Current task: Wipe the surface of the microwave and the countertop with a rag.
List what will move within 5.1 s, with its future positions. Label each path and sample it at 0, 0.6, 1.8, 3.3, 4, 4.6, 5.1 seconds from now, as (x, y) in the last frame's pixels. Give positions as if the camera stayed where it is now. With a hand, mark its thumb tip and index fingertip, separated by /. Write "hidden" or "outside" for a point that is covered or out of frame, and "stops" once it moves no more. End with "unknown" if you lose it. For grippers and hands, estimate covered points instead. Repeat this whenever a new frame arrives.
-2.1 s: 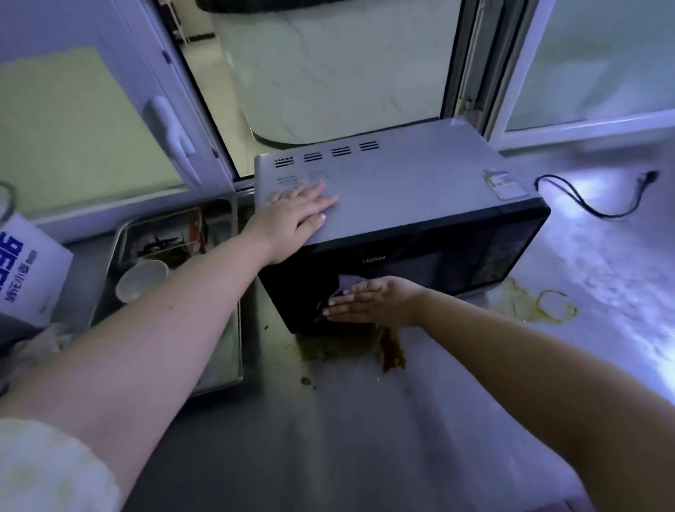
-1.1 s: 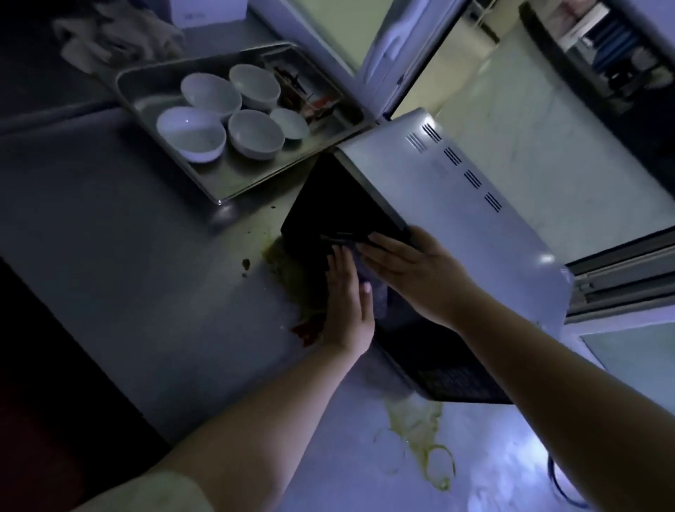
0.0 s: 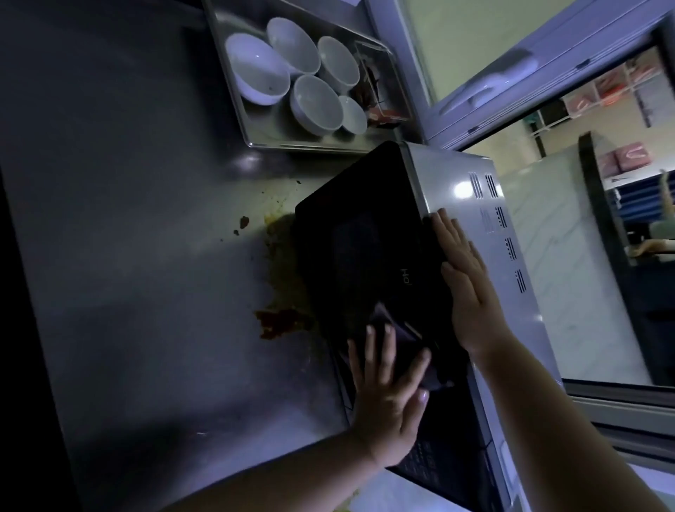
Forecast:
dark purple-grey rag: (399, 343) (366, 243) (379, 301) (337, 197) (385, 370) (334, 212) (347, 299)
left hand: (424, 380)/(428, 341) (388, 264)/(375, 225) (400, 320)/(387, 278) (349, 203)/(339, 173) (410, 385)/(393, 345) (350, 224)/(336, 195) (365, 306)/(344, 274)
right hand: (448, 264)/(439, 216) (430, 263)/(431, 219) (434, 264)/(430, 225) (430, 267)/(423, 223) stops

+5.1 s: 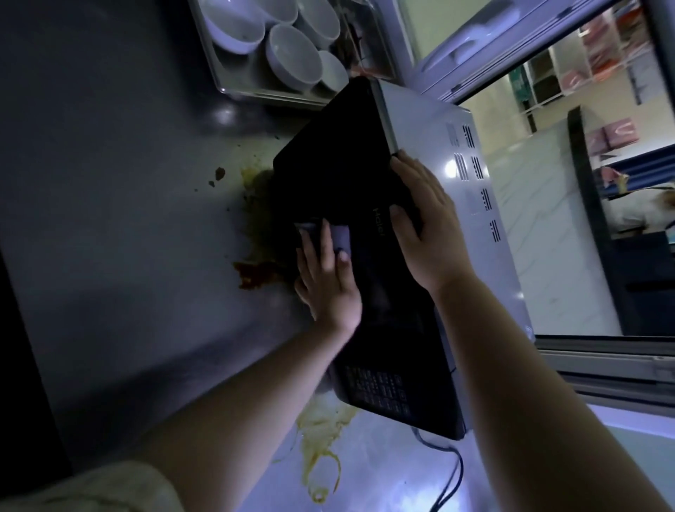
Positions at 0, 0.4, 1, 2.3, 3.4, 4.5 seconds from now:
dark purple-grey rag: (323, 245) (316, 189) (314, 221) (300, 161) (334, 257) (347, 293)
left hand: (339, 250)/(320, 222) (331, 195)/(315, 168) (331, 223)/(314, 201) (319, 169)/(304, 143) (353, 264)/(341, 235) (329, 304)/(347, 277)
right hand: (399, 208)/(396, 162) (399, 206)/(395, 161) (399, 207)/(395, 163) (406, 201)/(396, 161) (407, 200)/(398, 162) (384, 325)/(388, 300)

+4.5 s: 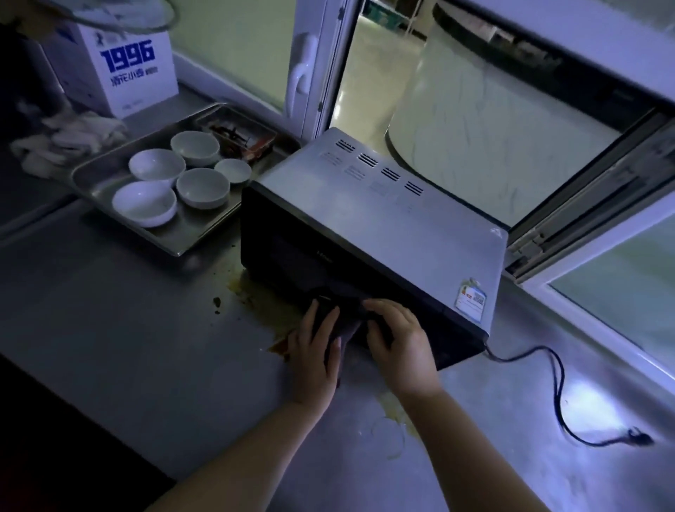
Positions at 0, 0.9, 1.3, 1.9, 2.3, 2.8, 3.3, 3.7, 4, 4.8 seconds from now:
dark purple-grey rag: (340, 319) (385, 409) (437, 446) (417, 444) (459, 379) (422, 428) (446, 407) (449, 425) (440, 418) (450, 380)
left hand: (336, 333)/(335, 307) (376, 443)/(384, 407) (411, 434)/(424, 424) (405, 477)/(407, 438) (451, 402)/(452, 376) (416, 457)/(421, 425) (434, 433)/(439, 406) (531, 379)/(537, 378) (501, 283)/(501, 269) (502, 277)/(501, 250)
right hand: (373, 321)/(365, 304) (407, 434)/(411, 416) (447, 459)/(449, 453) (410, 489)/(423, 455) (463, 400)/(475, 380) (429, 463)/(433, 432) (454, 431)/(458, 404) (421, 425)/(436, 395) (411, 413)/(419, 395) (428, 382)/(433, 363)

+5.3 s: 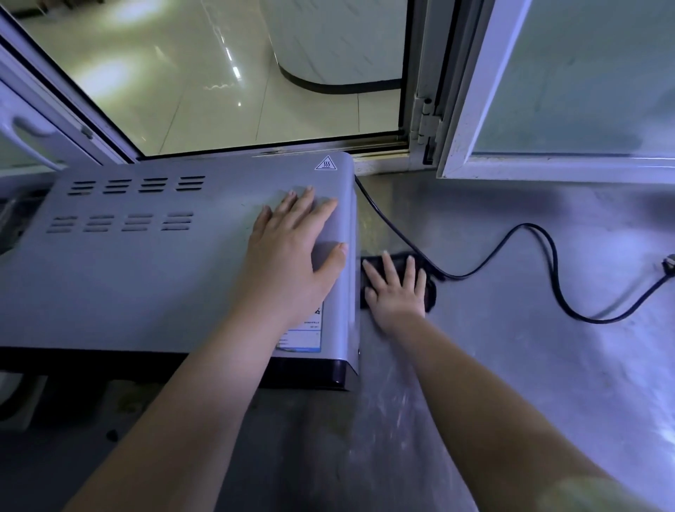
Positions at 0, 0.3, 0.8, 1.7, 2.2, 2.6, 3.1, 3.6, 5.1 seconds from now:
dark purple-grey rag: (397, 280) (397, 287) (406, 438) (309, 431) (202, 436) (332, 444) (168, 428) (267, 433) (70, 469)
left hand: (340, 242)/(331, 201) (340, 243)/(331, 210) (181, 295)/(193, 269) (144, 300)/(160, 268) (138, 300)/(158, 267) (107, 310)/(134, 287) (50, 328)/(80, 291) (50, 328)/(79, 294) outside
right hand: (370, 286)/(370, 258) (371, 296)/(373, 267) (386, 478)/(380, 428) (281, 437)/(295, 400) (161, 451)/(173, 411) (302, 438)/(322, 404) (126, 448)/(141, 407) (238, 434)/(252, 397) (97, 438)/(113, 406)

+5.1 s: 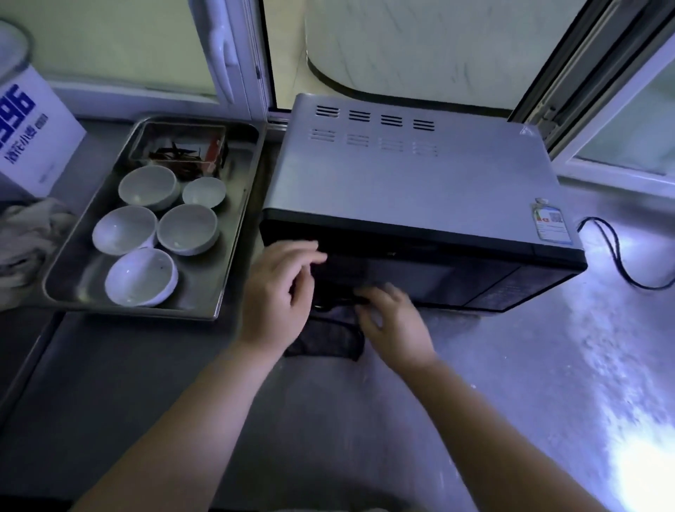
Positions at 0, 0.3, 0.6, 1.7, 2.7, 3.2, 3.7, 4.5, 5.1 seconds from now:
dark purple-grey rag: (325, 333) (320, 328) (313, 330) (319, 324) (255, 330) (260, 313) (259, 300) (259, 307) (280, 323)
left hand: (300, 261)/(318, 252) (340, 337)/(335, 310) (349, 355)/(334, 327) (353, 348)/(337, 318) (290, 349)/(272, 319) (290, 334)/(276, 307) (291, 322)/(277, 292) (291, 325)/(276, 295) (318, 341)/(300, 310)
right hand: (359, 306)/(355, 289) (360, 191)/(352, 172) (331, 188)/(331, 163) (332, 188)/(332, 163) (302, 175)/(310, 159) (301, 175)/(310, 156) (302, 176)/(311, 156) (301, 175)/(310, 154) (413, 191)/(413, 171)

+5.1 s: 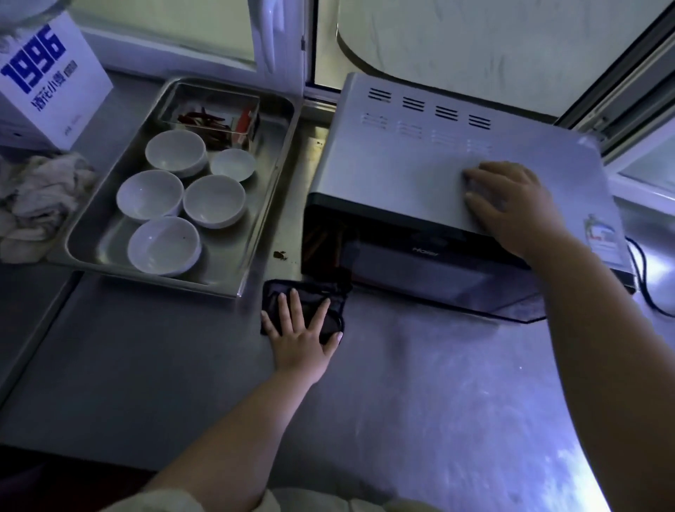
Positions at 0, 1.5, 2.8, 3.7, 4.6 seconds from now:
dark purple-grey rag: (303, 308) (470, 352) (496, 349) (532, 335) (576, 369)
left hand: (339, 331)/(322, 298) (499, 387)/(486, 346) (619, 282)/(632, 274) (619, 249)/(604, 222) (584, 259)/(580, 244)
right hand: (469, 193)/(467, 170) (498, 200)/(489, 183) (503, 367)/(492, 337) (525, 357)/(509, 333) (557, 380)/(559, 352)

